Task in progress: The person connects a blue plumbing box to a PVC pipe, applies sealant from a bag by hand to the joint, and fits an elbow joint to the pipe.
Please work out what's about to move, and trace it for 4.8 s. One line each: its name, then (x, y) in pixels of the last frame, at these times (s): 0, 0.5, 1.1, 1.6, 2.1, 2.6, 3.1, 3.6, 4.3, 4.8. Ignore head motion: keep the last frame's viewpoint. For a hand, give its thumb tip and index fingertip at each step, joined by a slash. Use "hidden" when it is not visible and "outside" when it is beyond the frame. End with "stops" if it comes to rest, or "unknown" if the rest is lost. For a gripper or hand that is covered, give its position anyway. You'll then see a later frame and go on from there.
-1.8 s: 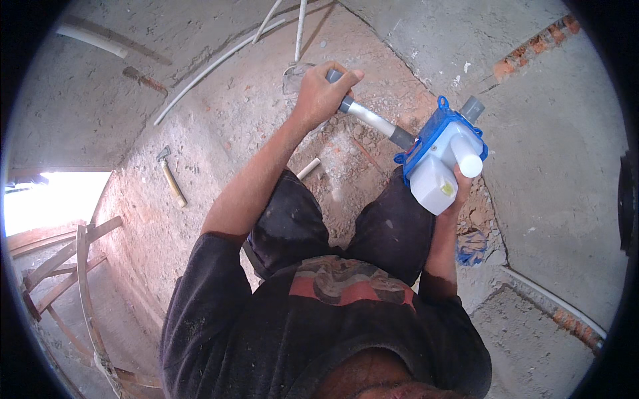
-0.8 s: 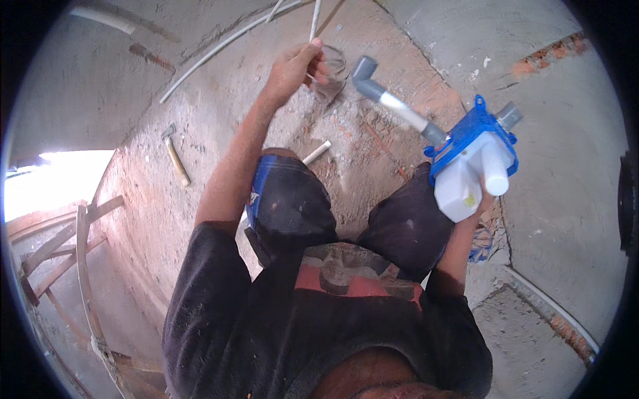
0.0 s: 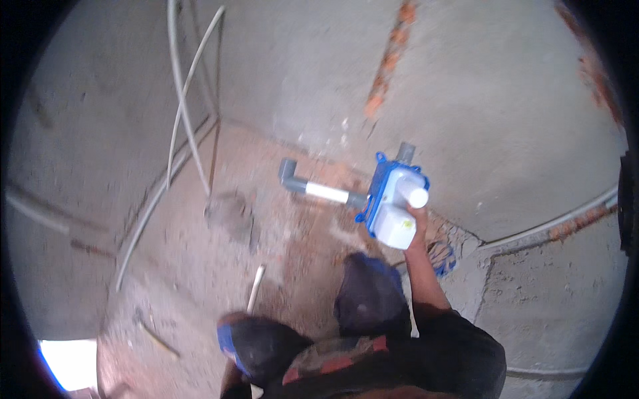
blue plumbing box with white cover: (395, 201) (564, 96) hidden hidden hidden hidden hidden (606, 107) hidden hidden
short white pipe with grey elbow: (316, 189) (464, 19) hidden hidden (591, 70) (581, 64) (577, 65) (569, 49) (568, 33) (568, 40)
long white PVC pipe: (253, 299) (28, 138) hidden hidden hidden hidden hidden hidden hidden hidden
left hand: (245, 324)/(242, 325) (189, 255)/(181, 234) unknown
right hand: (411, 206)/(405, 187) (591, 113)/(565, 91) unknown

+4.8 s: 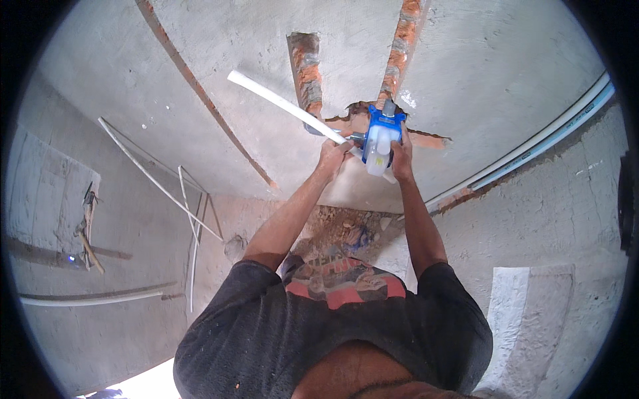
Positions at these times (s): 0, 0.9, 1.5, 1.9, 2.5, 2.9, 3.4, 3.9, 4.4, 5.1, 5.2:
long white PVC pipe: (321, 128) (320, 117) (322, 110) (301, 118) (291, 114) (293, 113) (294, 113) (292, 115) (292, 112) (298, 110) (299, 111)
left hand: (352, 143)/(352, 133) (355, 135)/(352, 130) (353, 131)/(352, 129) (326, 127)/(324, 126) (313, 128)/(307, 124) (315, 129)/(308, 125) (316, 128)/(310, 124) (316, 129)/(309, 124) (315, 130)/(306, 123) (318, 130)/(312, 128) (318, 130)/(313, 127)
right hand: (391, 142)/(397, 119) (386, 143)/(389, 135) (375, 144)/(387, 132) (375, 142)/(391, 129) (379, 140)/(389, 133) stops

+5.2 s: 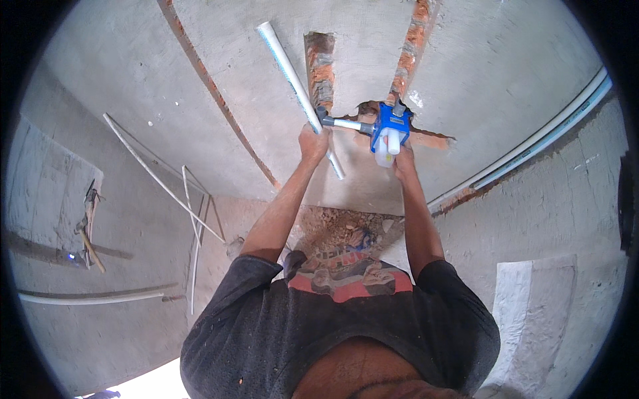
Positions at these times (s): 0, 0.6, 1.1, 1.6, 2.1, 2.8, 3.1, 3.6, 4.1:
blue plumbing box with white cover: (390, 132) (390, 132) (389, 133) (391, 135) (391, 134) (390, 135) (389, 140) (392, 145) (393, 131)
long white PVC pipe: (309, 110) (310, 110) (309, 112) (310, 113) (309, 113) (308, 111) (306, 112) (279, 166) (283, 183)
left hand: (328, 129)/(321, 125) (329, 128)/(323, 124) (328, 129)/(317, 120) (329, 129)/(322, 125) (328, 128)/(318, 121) (325, 128)/(315, 120) (319, 131)/(312, 124) (292, 176)/(286, 170) (293, 192)/(288, 187)
right hand: (387, 138)/(393, 130) (386, 139)/(393, 132) (386, 142)/(393, 134) (387, 143)/(393, 136) (390, 144)/(392, 136) (393, 145)/(391, 138) (391, 150)/(390, 144) (392, 154)/(392, 146) (394, 141)/(396, 131)

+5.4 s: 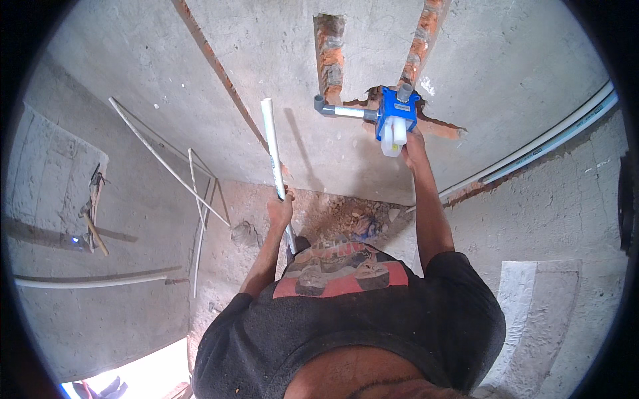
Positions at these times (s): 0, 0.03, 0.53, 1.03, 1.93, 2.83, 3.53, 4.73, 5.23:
blue plumbing box with white cover: (396, 118) (396, 118) (398, 119) (396, 121) (396, 118) (370, 141) (310, 206) (311, 221) (311, 222)
short white pipe with grey elbow: (341, 111) (342, 111) (344, 111) (343, 112) (344, 109) (327, 132) (302, 210) (300, 226) (300, 228)
long white PVC pipe: (279, 182) (279, 182) (281, 183) (277, 183) (277, 200) (258, 226) (268, 245) (279, 236) (279, 236)
left hand: (289, 193)/(285, 188) (290, 193)/(285, 188) (292, 193)/(287, 188) (289, 192)/(284, 188) (288, 209)/(281, 205) (272, 239)/(266, 235) (273, 253)/(270, 249) (294, 228)/(293, 226) (293, 231)/(292, 230)
right hand: (397, 127)/(397, 118) (398, 127)/(397, 118) (400, 126)/(399, 117) (401, 128)/(401, 119) (401, 127)/(401, 116) (386, 150)/(388, 141) (333, 210)/(335, 207) (324, 220)/(325, 219) (323, 221)/(324, 219)

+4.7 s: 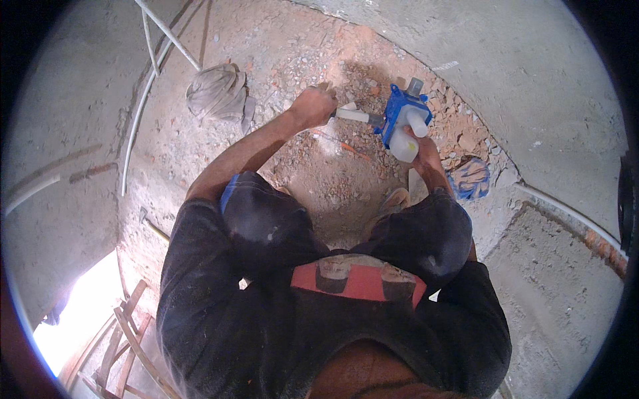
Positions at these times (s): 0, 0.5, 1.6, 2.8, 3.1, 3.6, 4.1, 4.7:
short white pipe with grey elbow: (344, 114) (343, 118) (336, 126) (332, 102) (340, 109) (332, 108) (338, 132) (345, 122)
left hand: (328, 112)/(326, 107) (322, 119)/(322, 116) (321, 141)/(314, 135) (314, 111)/(311, 100) (326, 116)/(321, 101) (323, 115)/(309, 106) (325, 142)/(319, 129) (340, 133)/(333, 115)
right hand: (407, 127)/(405, 123) (406, 128)/(403, 122) (411, 133)/(407, 123) (423, 107)/(430, 93) (349, 117)/(357, 97) (332, 118)/(346, 104) (341, 145)/(355, 127) (348, 135)/(356, 118)

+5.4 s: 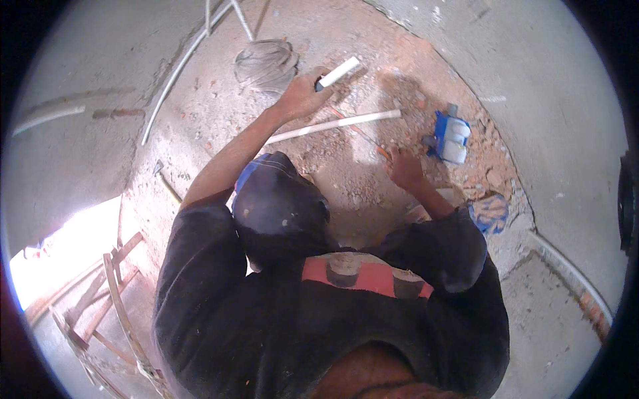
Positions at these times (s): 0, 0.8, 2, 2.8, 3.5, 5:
short white pipe with grey elbow: (334, 74) (250, 49) (249, 53) (249, 55) stops
orange hacksaw blade: (361, 134) (405, 108) (269, 43) stops
left hand: (330, 89)/(329, 77) (251, 55)/(246, 48) (263, 42)/(256, 47) (263, 43)/(257, 47) (263, 43)/(257, 49) (266, 45)/(262, 51)
right hand: (387, 165)/(395, 148) (440, 136)/(442, 136) (288, 64)/(297, 67) (284, 59)/(290, 60) (288, 65)/(289, 63) (279, 54)/(283, 54)

